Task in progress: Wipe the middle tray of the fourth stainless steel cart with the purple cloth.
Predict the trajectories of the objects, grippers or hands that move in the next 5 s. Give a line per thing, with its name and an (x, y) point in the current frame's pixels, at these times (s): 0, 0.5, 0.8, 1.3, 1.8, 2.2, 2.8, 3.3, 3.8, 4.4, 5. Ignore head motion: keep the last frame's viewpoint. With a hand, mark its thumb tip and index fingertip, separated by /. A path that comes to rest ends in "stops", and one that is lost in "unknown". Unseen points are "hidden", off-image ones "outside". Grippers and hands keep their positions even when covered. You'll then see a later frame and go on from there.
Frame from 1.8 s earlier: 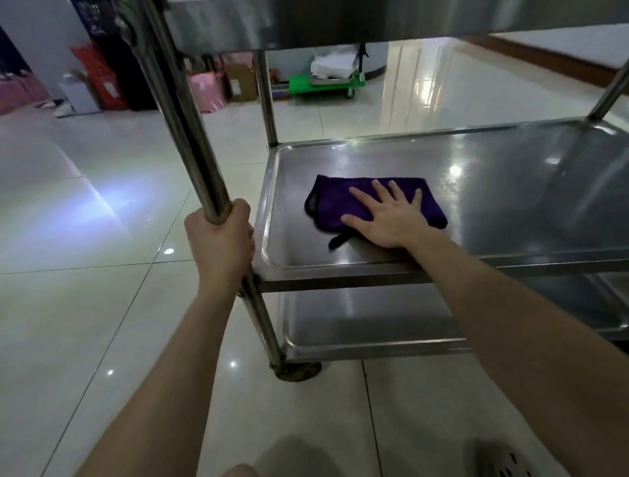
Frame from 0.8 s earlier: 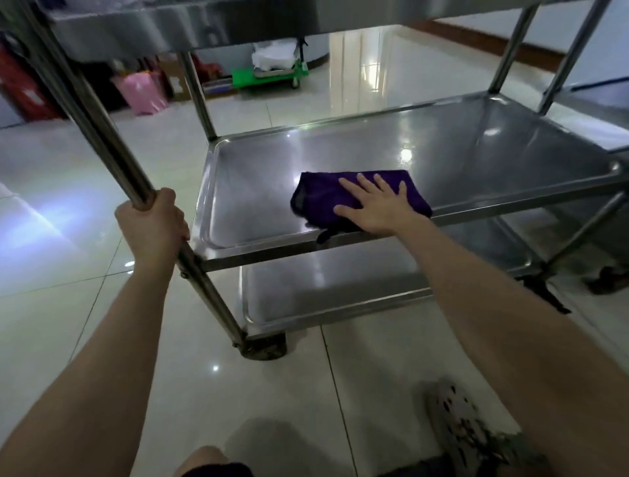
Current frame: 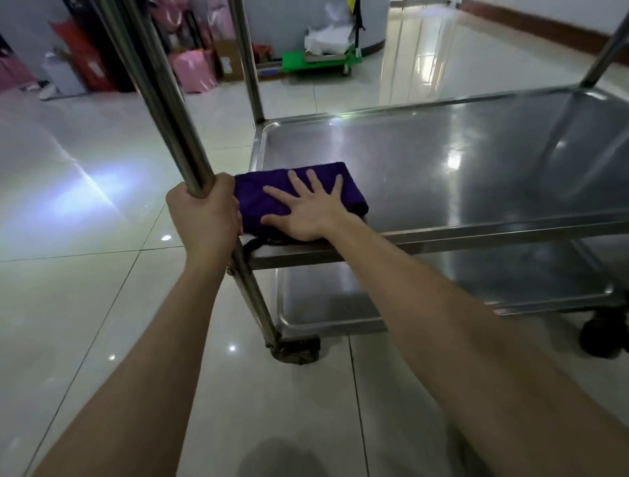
purple cloth: (298, 200) (441, 205) (444, 204) (509, 150) (510, 150) (409, 166) (480, 180) (594, 168) (592, 144) (610, 148) outside
left hand: (228, 187)/(227, 205) (234, 171)/(191, 200) (378, 188)/(364, 193) (379, 200)/(353, 191) (390, 201)/(351, 185) (392, 205)/(353, 188) (393, 203)/(354, 189) (480, 180)/(456, 167) (508, 189)/(481, 181) (514, 188)/(485, 173) (515, 193)/(489, 178)
right hand: (263, 216)/(268, 186) (409, 215)/(420, 188) (422, 213)/(407, 185) (481, 154)/(479, 141) (487, 160)/(480, 142) (385, 187)/(373, 167) (460, 203)/(437, 180) (549, 178)/(544, 155) (543, 150)/(550, 134) (563, 153)/(566, 138) (600, 183)/(599, 161)

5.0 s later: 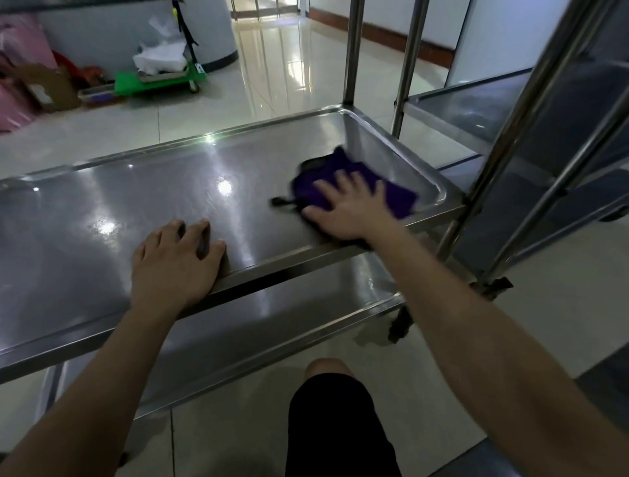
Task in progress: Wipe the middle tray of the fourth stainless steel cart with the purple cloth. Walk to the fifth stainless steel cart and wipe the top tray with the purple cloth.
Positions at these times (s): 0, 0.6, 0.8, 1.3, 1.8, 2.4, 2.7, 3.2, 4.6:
purple cloth: (350, 193) (370, 151) (303, 156) (274, 233) (254, 187) (139, 279) (132, 272) outside outside
left hand: (220, 238)/(207, 222) (220, 242)/(207, 223) (218, 239)/(204, 223) (176, 237)/(182, 218) (67, 293)/(47, 286) outside outside outside outside
right hand: (304, 208)/(319, 181) (338, 162)/(351, 144) (273, 174)/(279, 155) (234, 258)/(233, 223) (217, 206)/(228, 181) (102, 318)/(98, 281) (93, 304)/(88, 271) outside (58, 456)/(14, 433)

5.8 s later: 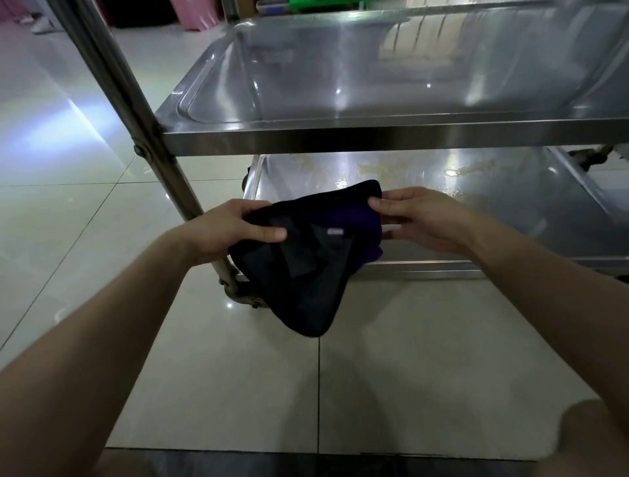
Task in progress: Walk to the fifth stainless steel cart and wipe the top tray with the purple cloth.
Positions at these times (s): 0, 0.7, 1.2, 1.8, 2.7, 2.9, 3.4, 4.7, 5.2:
purple cloth: (310, 246) (347, 236) (343, 255) (342, 284) (318, 252) (314, 252) (277, 252) (349, 219) (267, 222)
left hand: (286, 233)/(290, 220) (297, 222)/(299, 194) (286, 224)/(293, 204) (313, 263)/(313, 219) (279, 229)/(258, 204) (265, 276)/(247, 286) (224, 198)/(217, 220) (223, 213)/(219, 231) (219, 216)/(215, 231)
right hand: (369, 206)/(358, 210) (385, 189)/(381, 191) (381, 236)/(379, 215) (379, 274)/(377, 245) (349, 259)/(365, 231) (318, 266)/(325, 242) (254, 263)/(258, 236) (328, 225)/(337, 205) (243, 230)/(254, 208)

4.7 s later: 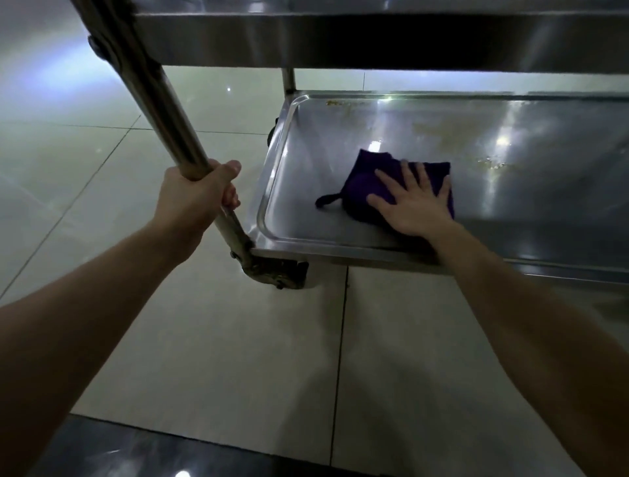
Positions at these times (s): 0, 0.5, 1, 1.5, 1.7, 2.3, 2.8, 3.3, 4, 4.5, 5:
purple cloth: (395, 191) (293, 185) (489, 201) (296, 189) (345, 187) (384, 173) (387, 218) (452, 218) (458, 184) (614, 198) (621, 208)
left hand: (238, 166)/(231, 190) (232, 169)/(225, 188) (227, 163)/(226, 173) (224, 164)/(221, 172) (225, 166)/(220, 173) (228, 158)/(225, 165) (230, 138)/(228, 168) (396, 206)/(387, 199) (396, 206)/(391, 193) (393, 208)/(390, 193) (387, 207)/(387, 192)
right hand: (369, 197)/(381, 173) (263, 192)/(278, 167) (455, 202)/(474, 180) (269, 201)/(282, 174) (318, 196)/(331, 170) (354, 175)/(374, 154) (370, 233)/(367, 201) (426, 229)/(415, 196) (420, 189)/(433, 164) (559, 183)/(593, 172) (583, 204)/(598, 178)

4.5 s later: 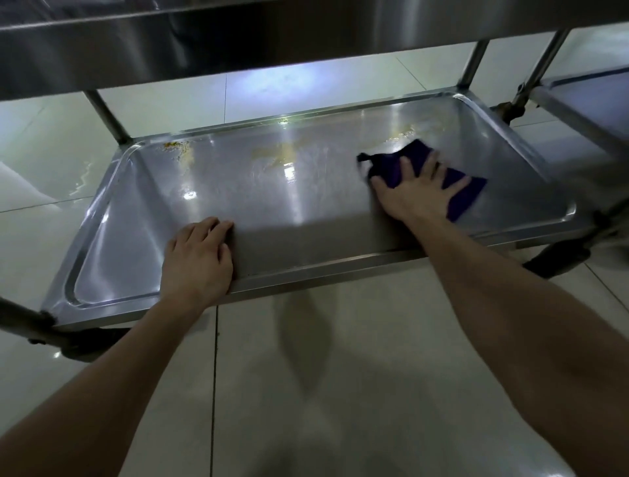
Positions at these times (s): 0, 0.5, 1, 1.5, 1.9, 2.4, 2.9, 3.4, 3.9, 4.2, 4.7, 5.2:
purple cloth: (423, 181) (427, 189) (454, 210) (416, 200) (473, 163) (528, 197) (423, 214) (389, 175) (307, 227) (259, 193) (206, 247) (162, 203)
left hand: (223, 244)/(226, 227) (219, 244)/(222, 226) (353, 223)/(348, 207) (360, 220)/(349, 205) (361, 219)/(353, 203) (359, 220)/(353, 203) (351, 213)/(349, 194) (220, 235)/(209, 222) (166, 244)/(161, 231) (155, 251)/(146, 235) (59, 289)/(31, 304) outside
right hand: (375, 179)/(405, 162) (394, 194)/(408, 167) (433, 234)/(424, 195) (396, 225)/(387, 190) (433, 164)/(457, 144) (499, 213)/(495, 180) (402, 237)/(393, 200) (352, 183)/(374, 159) (293, 256)/(284, 217) (224, 211)/(243, 179) (187, 282)/(181, 241) (119, 224)/(148, 190)

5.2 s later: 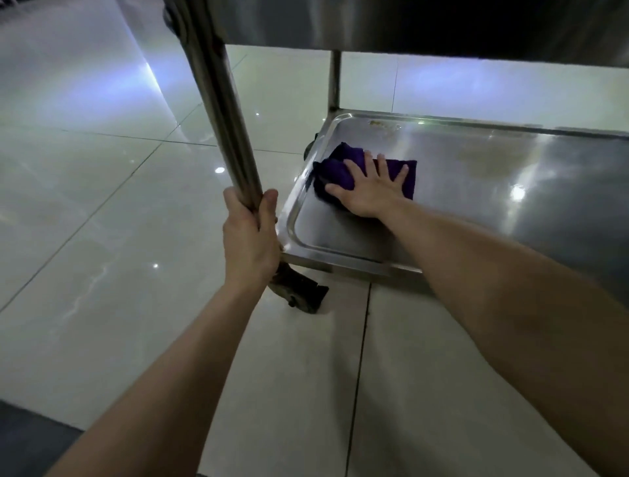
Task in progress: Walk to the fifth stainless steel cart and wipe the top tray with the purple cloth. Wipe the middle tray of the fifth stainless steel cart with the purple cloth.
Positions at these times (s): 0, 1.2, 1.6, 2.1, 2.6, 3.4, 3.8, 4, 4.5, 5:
purple cloth: (362, 177) (340, 279) (250, 300) outside hidden hidden outside outside outside outside
left hand: (267, 190)/(255, 197) (228, 315)/(235, 231) (182, 253)/(191, 238) outside unknown
right hand: (327, 185)/(347, 161) (350, 278)/(304, 227) (245, 319)/(239, 263) outside/(214, 367) unknown

